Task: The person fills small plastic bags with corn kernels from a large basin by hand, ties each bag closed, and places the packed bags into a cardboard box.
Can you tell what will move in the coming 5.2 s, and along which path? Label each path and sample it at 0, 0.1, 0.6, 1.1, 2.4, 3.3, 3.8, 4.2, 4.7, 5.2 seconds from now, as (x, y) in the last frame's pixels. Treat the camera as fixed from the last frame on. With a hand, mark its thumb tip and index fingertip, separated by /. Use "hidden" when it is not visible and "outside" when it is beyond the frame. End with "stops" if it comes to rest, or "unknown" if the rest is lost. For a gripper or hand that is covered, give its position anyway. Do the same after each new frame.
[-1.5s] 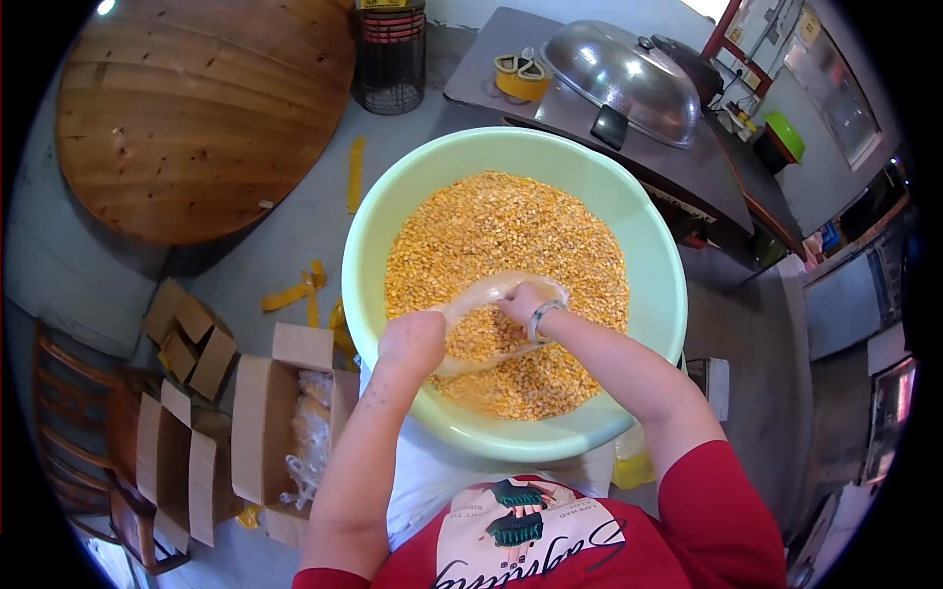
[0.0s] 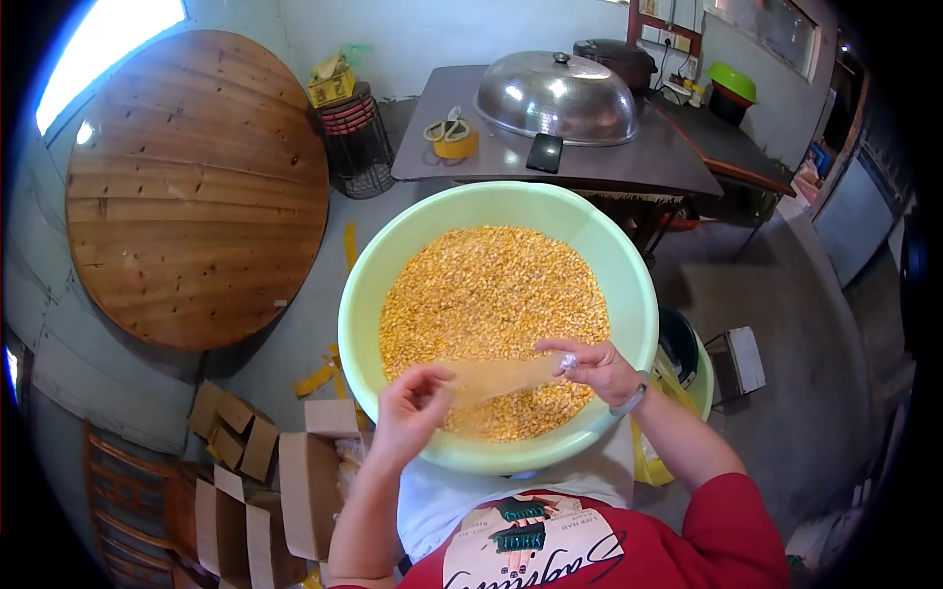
clear plastic bag of corn: (497, 380) (499, 383) (493, 395) (511, 405) (517, 407) (506, 406) (507, 407) (509, 412) (526, 418) (463, 390)
left hand: (449, 392)/(449, 382) (484, 412)/(487, 397) (542, 421)/(546, 388) (516, 416)/(507, 372) (504, 381)/(512, 374) (491, 374)/(492, 368) (463, 378)/(465, 377) (507, 380)/(507, 364) (511, 414)/(515, 410) (464, 357)/(462, 355)
right hand: (565, 377)/(554, 367) (550, 381)/(535, 369) (511, 425)/(497, 418) (508, 387)/(499, 398) (525, 383)/(519, 379) (545, 389)/(549, 394) (560, 387)/(557, 388) (509, 379)/(503, 391) (528, 402)/(522, 399) (568, 396)/(561, 390)

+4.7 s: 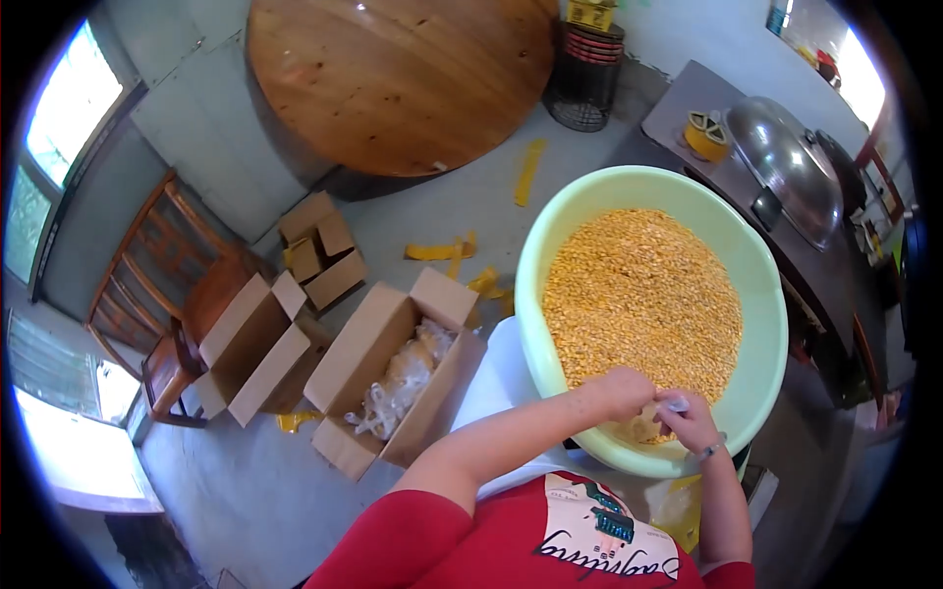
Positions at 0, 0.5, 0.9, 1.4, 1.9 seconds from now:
clear plastic bag of corn: (645, 421) (633, 364) (455, 268) (355, 399) (376, 415)
left hand: (634, 408)/(638, 407) (659, 336)/(656, 333) (465, 217)/(467, 216) (341, 377)/(337, 376) (367, 414)/(361, 416)
right hand: (662, 409)/(658, 403) (686, 426)/(683, 417) (685, 425)/(680, 422) stops

